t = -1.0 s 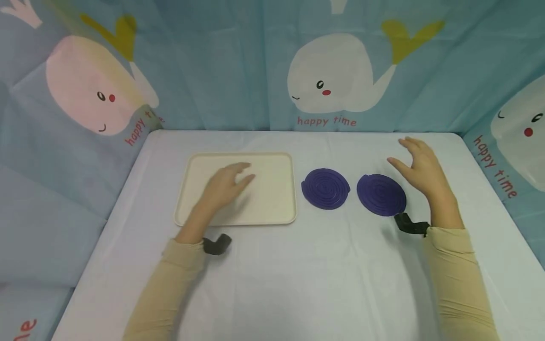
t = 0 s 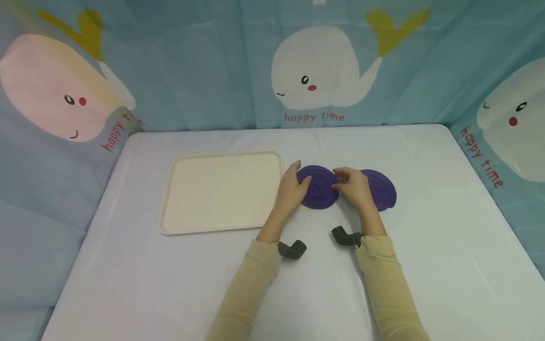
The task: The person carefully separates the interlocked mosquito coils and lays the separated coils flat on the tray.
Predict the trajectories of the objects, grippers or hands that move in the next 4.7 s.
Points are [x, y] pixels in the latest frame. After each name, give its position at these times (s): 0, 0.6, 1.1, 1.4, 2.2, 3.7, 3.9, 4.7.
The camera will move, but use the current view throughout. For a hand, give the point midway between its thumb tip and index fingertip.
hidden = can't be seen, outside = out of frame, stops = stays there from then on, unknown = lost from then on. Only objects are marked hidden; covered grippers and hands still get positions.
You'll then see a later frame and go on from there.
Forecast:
purple spiral mosquito coil: [318, 187] [320, 185] [313, 174] [308, 175] [304, 179] [302, 175] [302, 175] [298, 183]
purple spiral mosquito coil: [318, 187] [320, 185] [313, 174] [308, 175] [304, 179] [302, 175] [302, 175] [298, 183]
left hand: [301, 169] [304, 171] [294, 168] [292, 170] [291, 175] [277, 170] stops
right hand: [330, 178] [333, 176] [318, 170] [312, 172] [306, 181] [314, 170] stops

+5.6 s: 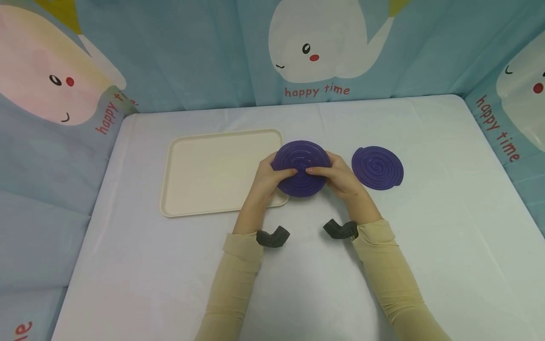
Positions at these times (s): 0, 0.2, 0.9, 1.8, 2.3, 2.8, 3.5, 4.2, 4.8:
left hand: [289, 162] [289, 163] [289, 162] [289, 161] [285, 156] [278, 163] [284, 155] [288, 158] [288, 161]
right hand: [302, 162] [302, 164] [303, 162] [303, 161] [302, 160] [306, 161] [310, 154] [305, 158] [304, 161]

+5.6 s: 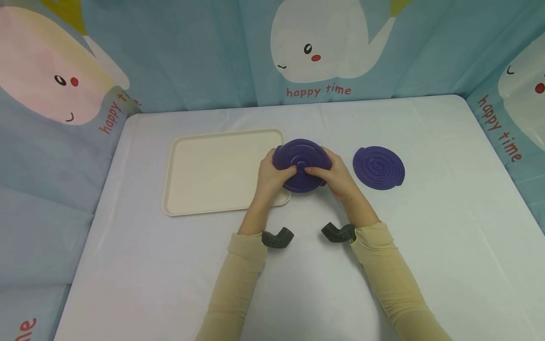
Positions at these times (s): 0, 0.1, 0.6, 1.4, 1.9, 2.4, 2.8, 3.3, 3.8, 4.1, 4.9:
left hand: [287, 160] [286, 160] [281, 160] [279, 161] [274, 156] [277, 156] [275, 155] [276, 161] [279, 159] [279, 157] [288, 157]
right hand: [302, 160] [302, 159] [302, 166] [307, 157] [317, 153] [316, 153] [317, 152] [318, 149] [319, 152] [315, 156] [308, 161]

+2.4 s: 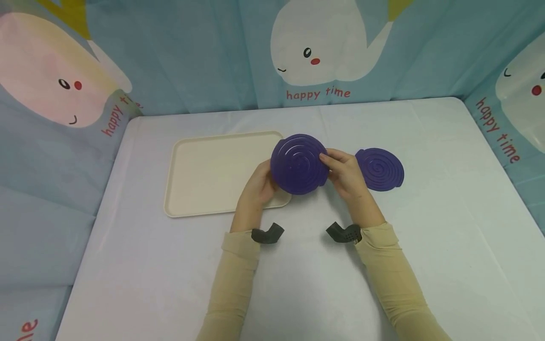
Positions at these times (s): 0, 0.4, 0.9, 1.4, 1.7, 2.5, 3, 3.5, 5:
left hand: [277, 157] [275, 156] [276, 162] [279, 160] [279, 159] [288, 159] stops

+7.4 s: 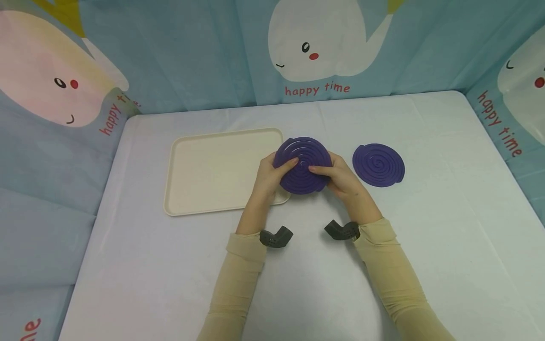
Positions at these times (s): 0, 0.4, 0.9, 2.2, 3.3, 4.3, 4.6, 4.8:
left hand: [290, 156] [293, 156] [292, 158] [275, 151] [274, 152] [291, 161] [292, 164] [291, 170]
right hand: [304, 162] [307, 163] [307, 163] [315, 145] [304, 158] [306, 170] [307, 165] [309, 160]

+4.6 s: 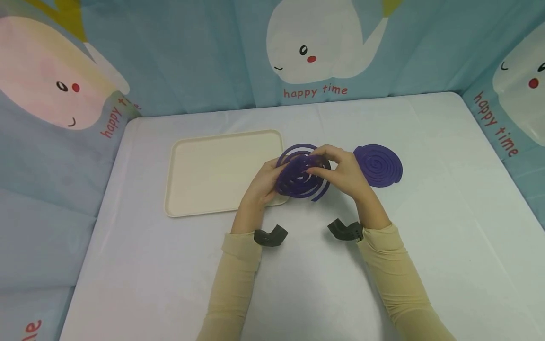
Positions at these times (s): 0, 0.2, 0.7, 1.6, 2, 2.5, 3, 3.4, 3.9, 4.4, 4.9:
purple spiral mosquito coil: [303, 170] [304, 170] [305, 169] [301, 163] [299, 171] [292, 164] [294, 165] [295, 166] [302, 170] [298, 168] [294, 169]
purple spiral mosquito coil: [301, 174] [302, 173] [302, 166] [297, 166] [297, 170] [296, 179] [296, 180] [303, 188] [308, 179] [304, 190] [306, 197]
left hand: [290, 164] [289, 170] [287, 165] [282, 160] [282, 168] [281, 156] [281, 155] [283, 158] [291, 163] [284, 161] [281, 161]
right hand: [305, 165] [307, 160] [317, 150] [321, 158] [319, 163] [315, 166] [308, 171] [308, 180] [310, 168] [309, 182] [312, 197]

